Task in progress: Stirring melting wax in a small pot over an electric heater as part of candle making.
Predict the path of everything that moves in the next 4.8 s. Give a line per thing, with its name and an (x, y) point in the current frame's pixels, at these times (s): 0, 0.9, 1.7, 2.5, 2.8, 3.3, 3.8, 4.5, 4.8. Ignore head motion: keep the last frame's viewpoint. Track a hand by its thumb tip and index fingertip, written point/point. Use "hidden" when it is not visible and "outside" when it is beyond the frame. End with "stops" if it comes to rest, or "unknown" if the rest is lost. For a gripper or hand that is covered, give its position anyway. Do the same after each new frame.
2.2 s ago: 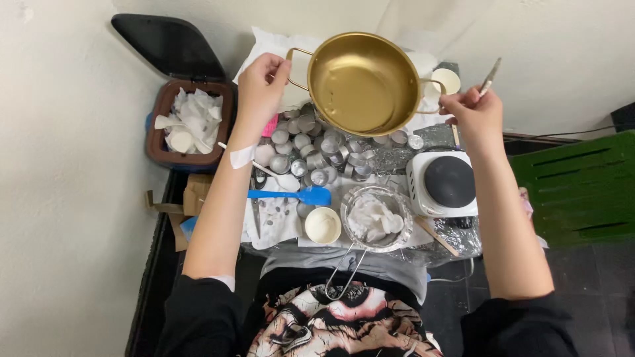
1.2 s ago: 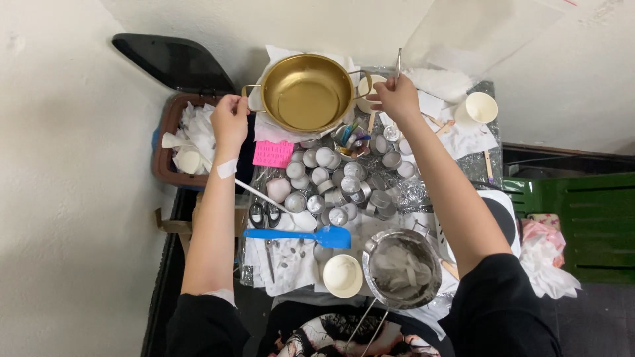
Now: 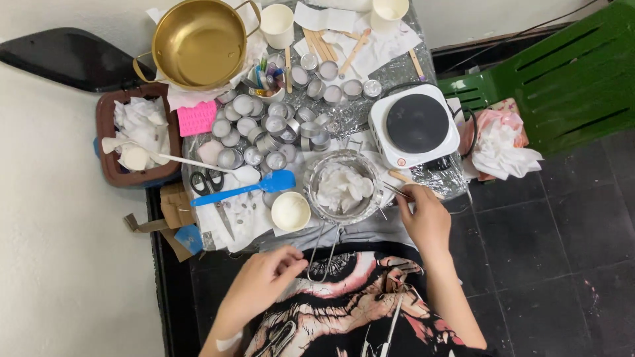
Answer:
metal tweezers: (395, 189) (413, 66) stops
small steel melting pot with wire handle: (343, 187) (411, 121) (428, 113) (428, 114) (428, 114) (512, 103) (518, 92) (435, 70) (435, 70)
blue silicone spatula: (248, 188) (248, 188) (248, 188) (248, 188) (248, 188) (248, 188) (309, 170) (326, 122) (406, 94)
left hand: (301, 266)/(300, 258) (398, 194)/(392, 190) (409, 173)/(402, 160) (288, 232)/(286, 222) (274, 240)/(273, 231) (303, 153)/(306, 144) (304, 162)/(307, 146) (359, 76)/(365, 75) (428, 76)/(427, 69)
right hand: (397, 197)/(403, 192) (441, 168)/(462, 161) (442, 169)/(455, 170) (449, 185)/(450, 185) (455, 185)/(449, 190) (435, 181)/(441, 179) (426, 180)/(430, 173) (458, 121)/(462, 97) (432, 85)/(458, 18)

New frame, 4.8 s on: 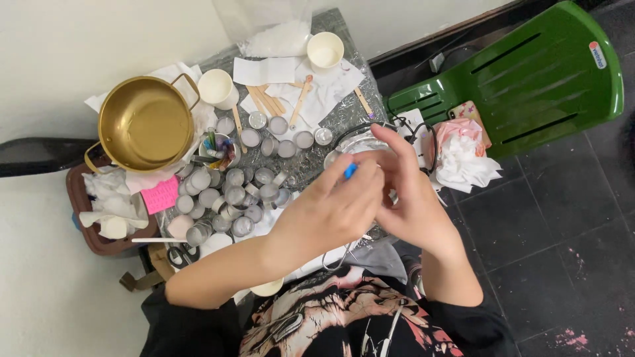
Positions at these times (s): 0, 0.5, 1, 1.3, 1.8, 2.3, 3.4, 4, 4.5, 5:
small steel melting pot with wire handle: (365, 154) (365, 154) (365, 154) (367, 172) (367, 178) (365, 179) (367, 181) (369, 180) stops
blue silicone spatula: (350, 172) (369, 175) (406, 182) (461, 187) (408, 179) (394, 193) (413, 180) (428, 203) (432, 178) (418, 186)
left hand: (357, 190)/(355, 182) (352, 205)/(375, 219) (356, 254)/(369, 244) (332, 232)/(327, 206) (335, 223)/(318, 219) (336, 226)/(322, 217) (337, 228)/(319, 224) stops
right hand: (364, 196)/(379, 130) (367, 183)/(362, 164) (396, 181)/(393, 180) (485, 175)/(503, 175) (410, 173)/(421, 172) (390, 191)/(400, 188) (421, 183)/(424, 180) (460, 211)/(464, 201) (460, 167)/(460, 173) (434, 175)/(443, 179)

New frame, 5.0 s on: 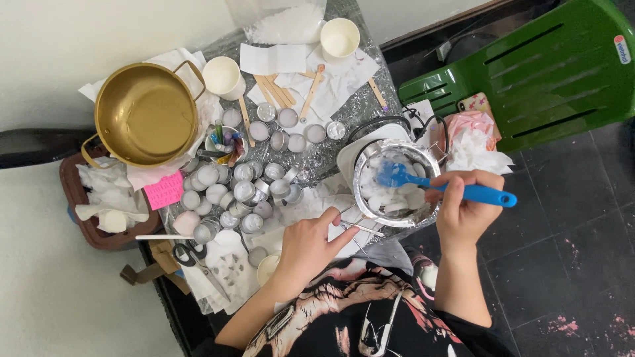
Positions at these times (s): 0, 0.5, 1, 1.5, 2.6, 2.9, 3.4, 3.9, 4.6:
blue silicone spatula: (439, 185) (446, 180) (437, 184) (465, 189) (455, 203) (479, 211) (534, 220) (516, 220) (449, 211)
white paper cup: (267, 270) (267, 270) (267, 270) (267, 270) (267, 270) (267, 270) (310, 235) (311, 211) (401, 171)
left hand: (356, 230)/(334, 225) (355, 230)/(333, 226) (356, 231)/(334, 226) (355, 230)/(333, 227) (353, 230)/(333, 226) (363, 233)/(344, 198) (314, 252)/(297, 201) (318, 227)/(297, 176) (383, 196)/(377, 133)
right hand: (460, 177)/(469, 180) (480, 174)/(482, 175) (466, 177)/(466, 181) (511, 186)/(504, 189) (485, 210)/(482, 208) (517, 236)/(518, 229) (574, 253)/(584, 250) (560, 248)/(563, 247) (474, 225)/(484, 220)

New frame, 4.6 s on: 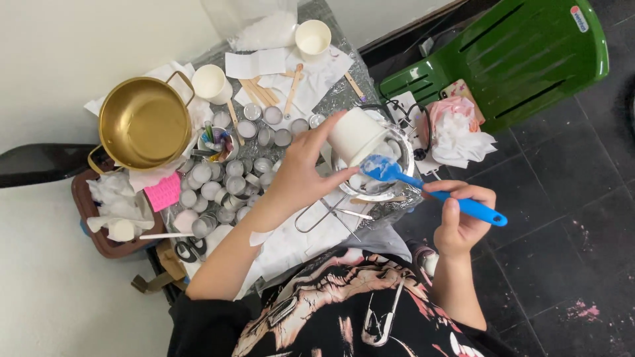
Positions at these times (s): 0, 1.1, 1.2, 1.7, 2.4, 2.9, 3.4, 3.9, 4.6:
blue silicone spatula: (427, 186) (467, 186) (473, 189) (476, 188) (428, 186) (413, 170) (436, 168) (420, 176) (430, 179)
white paper cup: (355, 137) (289, 237) (288, 237) (282, 228) stops
left hand: (357, 173)/(342, 112) (283, 230)/(274, 209) (284, 227)/(279, 211) (329, 223)/(322, 198) (348, 224)/(342, 220) (347, 221)/(342, 214) (347, 221)/(342, 214) (351, 224)/(347, 218) (354, 222)/(349, 215)
right hand: (450, 198)/(461, 192) (497, 196)/(513, 194) (504, 197)/(519, 194) (504, 187)/(524, 183) (449, 181)/(462, 178) (407, 176)/(430, 179) (457, 162)/(468, 165) (420, 186)/(442, 185) (444, 185)/(462, 184)

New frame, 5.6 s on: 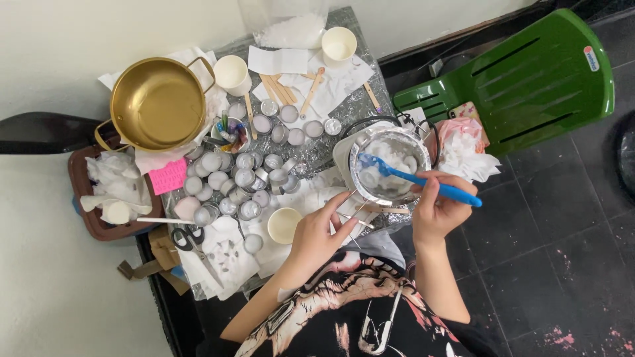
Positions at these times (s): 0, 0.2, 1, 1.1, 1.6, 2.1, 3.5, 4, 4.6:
blue silicone spatula: (417, 179) (435, 181) (443, 193) (440, 193) (454, 192) (424, 194) (454, 212) (442, 195) (413, 185)
right hand: (430, 177)/(442, 179) (460, 177)/(472, 179) (456, 195)/(467, 193) (451, 195)/(463, 192) (472, 188)/(479, 188) (434, 202)/(445, 195) (483, 207)/(482, 206) (471, 192)/(469, 189) (430, 180)/(431, 179)

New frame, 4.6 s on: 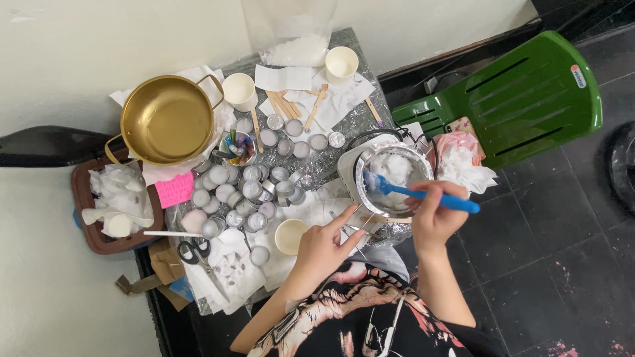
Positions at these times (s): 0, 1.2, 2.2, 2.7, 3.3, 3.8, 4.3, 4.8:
blue silicone spatula: (417, 194) (441, 204) (432, 191) (457, 181) (476, 193) (477, 208) (454, 197) (408, 210)
left hand: (362, 235)/(356, 206) (363, 236)/(357, 207) (363, 235)/(357, 207) (365, 235)/(358, 207) (365, 236)/(357, 208) (370, 249)/(364, 218) (375, 258)/(378, 241) (376, 251)/(375, 234)
right hand: (433, 188)/(434, 188) (440, 199)/(450, 197) (428, 186)/(438, 187) (449, 175)/(456, 173) (514, 184)/(515, 190) (536, 218)/(511, 213) (475, 213)/(471, 202) (406, 225)/(404, 218)

